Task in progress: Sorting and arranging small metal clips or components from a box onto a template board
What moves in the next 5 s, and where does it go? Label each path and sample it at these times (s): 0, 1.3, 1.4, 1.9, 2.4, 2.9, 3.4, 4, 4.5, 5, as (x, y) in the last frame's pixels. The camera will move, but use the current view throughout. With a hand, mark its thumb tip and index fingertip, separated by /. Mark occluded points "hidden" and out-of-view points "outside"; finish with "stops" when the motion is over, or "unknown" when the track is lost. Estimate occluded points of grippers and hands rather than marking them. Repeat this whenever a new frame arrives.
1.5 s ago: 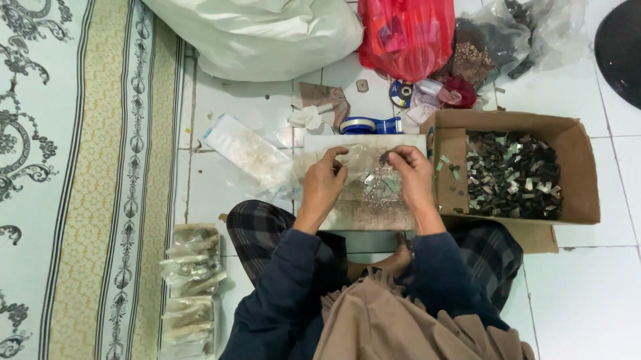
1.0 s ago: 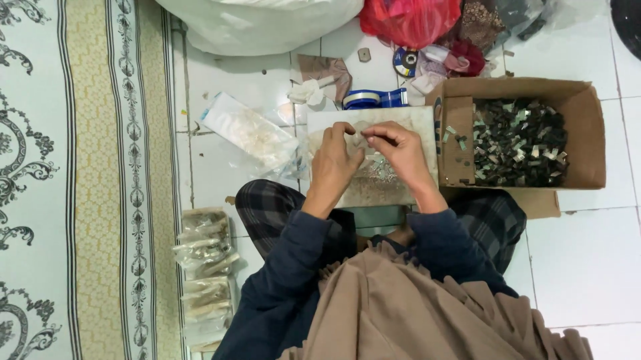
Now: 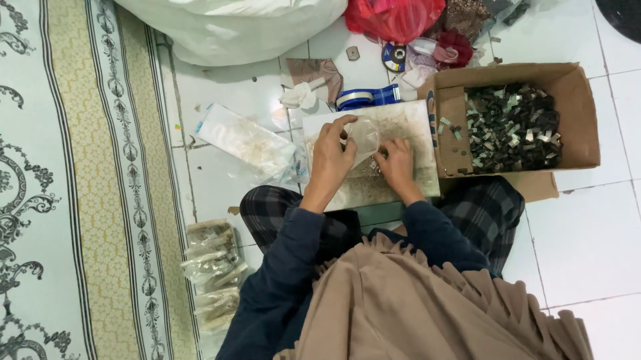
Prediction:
small clear plastic bag: (362, 138) (383, 141) (384, 142) (379, 143) (383, 142) (378, 142) stops
left hand: (347, 139)/(353, 118) (366, 140)/(371, 121) (368, 140)/(373, 121) (363, 141)/(369, 122) (365, 140)/(371, 122) (363, 142)/(369, 122) (365, 141)/(371, 123) (362, 144)/(368, 124) stops
right hand: (374, 155)/(381, 147) (412, 140)/(415, 136) (403, 137)/(404, 129) (378, 153)/(377, 147) (401, 132)/(401, 125) (383, 159)/(384, 152) (401, 137)/(401, 133) (386, 160)/(386, 149) (401, 130)/(401, 122) (381, 167)/(388, 162)

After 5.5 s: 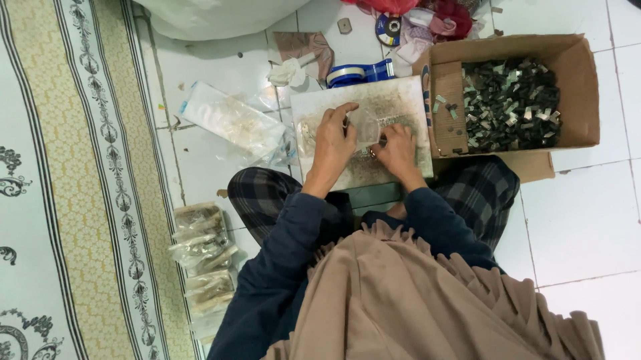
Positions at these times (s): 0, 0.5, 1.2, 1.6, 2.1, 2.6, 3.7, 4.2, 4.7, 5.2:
small clear plastic bag: (365, 126) (367, 126) (362, 128) (362, 121) (361, 127) (364, 106) (366, 119) (357, 116) (369, 123) (341, 108)
pinch of small metal clips: (373, 151) (388, 119) hidden hidden hidden hidden hidden hidden hidden hidden
pinch of small metal clips: hidden hidden hidden hidden hidden hidden hidden (371, 147) (386, 121) hidden
left hand: (347, 123)/(354, 103) (348, 123)/(355, 105) (343, 125)/(351, 107) (341, 119)/(348, 99) (343, 125)/(350, 106) (339, 107)/(350, 85) (347, 118)/(354, 99) (334, 118)/(343, 95) (349, 122)/(357, 102) (316, 110)/(323, 81)
right hand: (373, 146)/(381, 137) (390, 124)/(395, 119) (381, 131)/(386, 126) (385, 118)/(387, 111) (380, 140)/(384, 137) (401, 96)/(404, 88) (394, 109)/(403, 97) (369, 146)/(372, 141) (391, 114)/(387, 109) (377, 159)/(374, 154)

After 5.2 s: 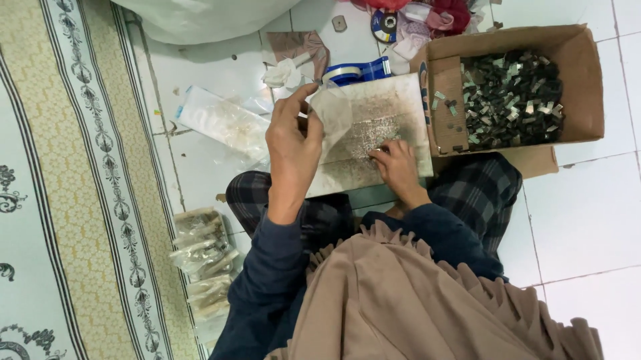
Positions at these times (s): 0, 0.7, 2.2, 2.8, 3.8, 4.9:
small clear plastic bag: (332, 113) (371, 127) (358, 121) (372, 121) (372, 121) (378, 129)
left hand: (306, 116)/(312, 86) (350, 128)/(357, 107) (334, 119)/(344, 96) (349, 122)/(358, 100) (348, 121)/(356, 99) (359, 129)/(368, 109)
right hand: (374, 159)/(371, 154) (396, 117)/(397, 102) (376, 157)/(378, 153) (406, 111)/(401, 99) (396, 112)/(399, 98) (396, 125)/(404, 117)

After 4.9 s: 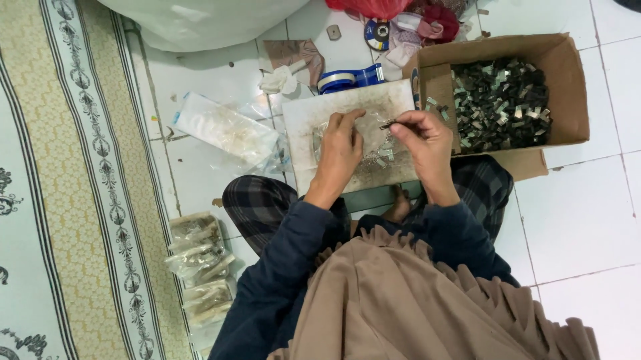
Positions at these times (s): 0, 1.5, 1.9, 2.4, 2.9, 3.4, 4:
small clear plastic bag: (372, 130) (367, 125) (347, 117) (372, 126) (343, 116) (344, 125) (344, 126)
pinch of small metal clips: hidden hidden (387, 153) (388, 121) hidden hidden hidden
left hand: (353, 131)/(362, 111) (345, 127)/(355, 106) (321, 118)/(331, 94) (354, 126)/(361, 104) (319, 118)/(328, 94) (321, 125)/(329, 105) (322, 127)/(331, 106)
right hand: (389, 126)/(397, 119) (399, 122)/(401, 112) (385, 156)/(391, 149) (388, 125)/(394, 113) (379, 166)/(383, 160) (378, 155)/(383, 152) (381, 137)/(387, 134)

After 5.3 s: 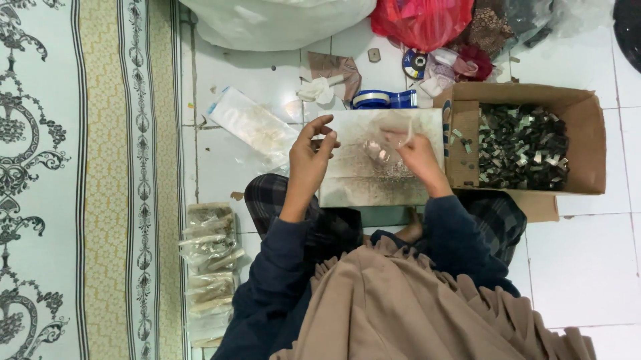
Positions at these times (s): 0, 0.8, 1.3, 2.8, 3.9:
small clear plastic bag: (391, 143) (372, 164) (366, 177) (371, 163) (368, 162)
left hand: (332, 134)/(330, 117) (328, 147)/(333, 135) (378, 172)/(384, 148) (359, 166)/(360, 165) (362, 190)/(371, 170)
right hand: (387, 138)/(387, 141) (380, 187)/(366, 172) (376, 205)/(366, 193) (372, 149)/(372, 144) (374, 161)/(375, 155)

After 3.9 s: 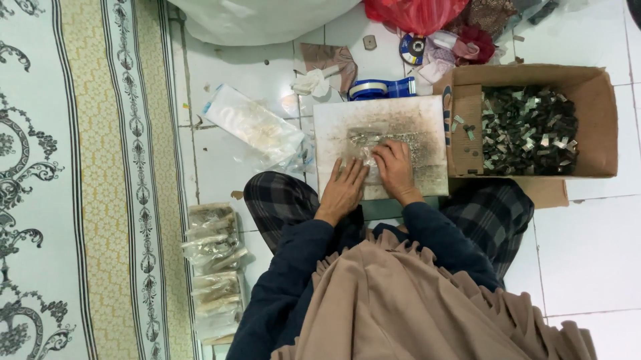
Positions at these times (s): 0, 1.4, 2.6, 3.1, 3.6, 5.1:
small clear plastic bag: (367, 156) (369, 150) (369, 149) (370, 142) stops
left hand: (362, 185)/(370, 165) (355, 152)/(356, 150) (359, 159)/(356, 152) (355, 146)/(359, 144) (354, 144)/(356, 147) (355, 141)/(356, 145)
right hand: (372, 155)/(373, 149) (381, 156)/(380, 155) (379, 160)/(380, 151) (378, 144)/(387, 146) (411, 83)/(410, 78) (424, 86)/(421, 77)

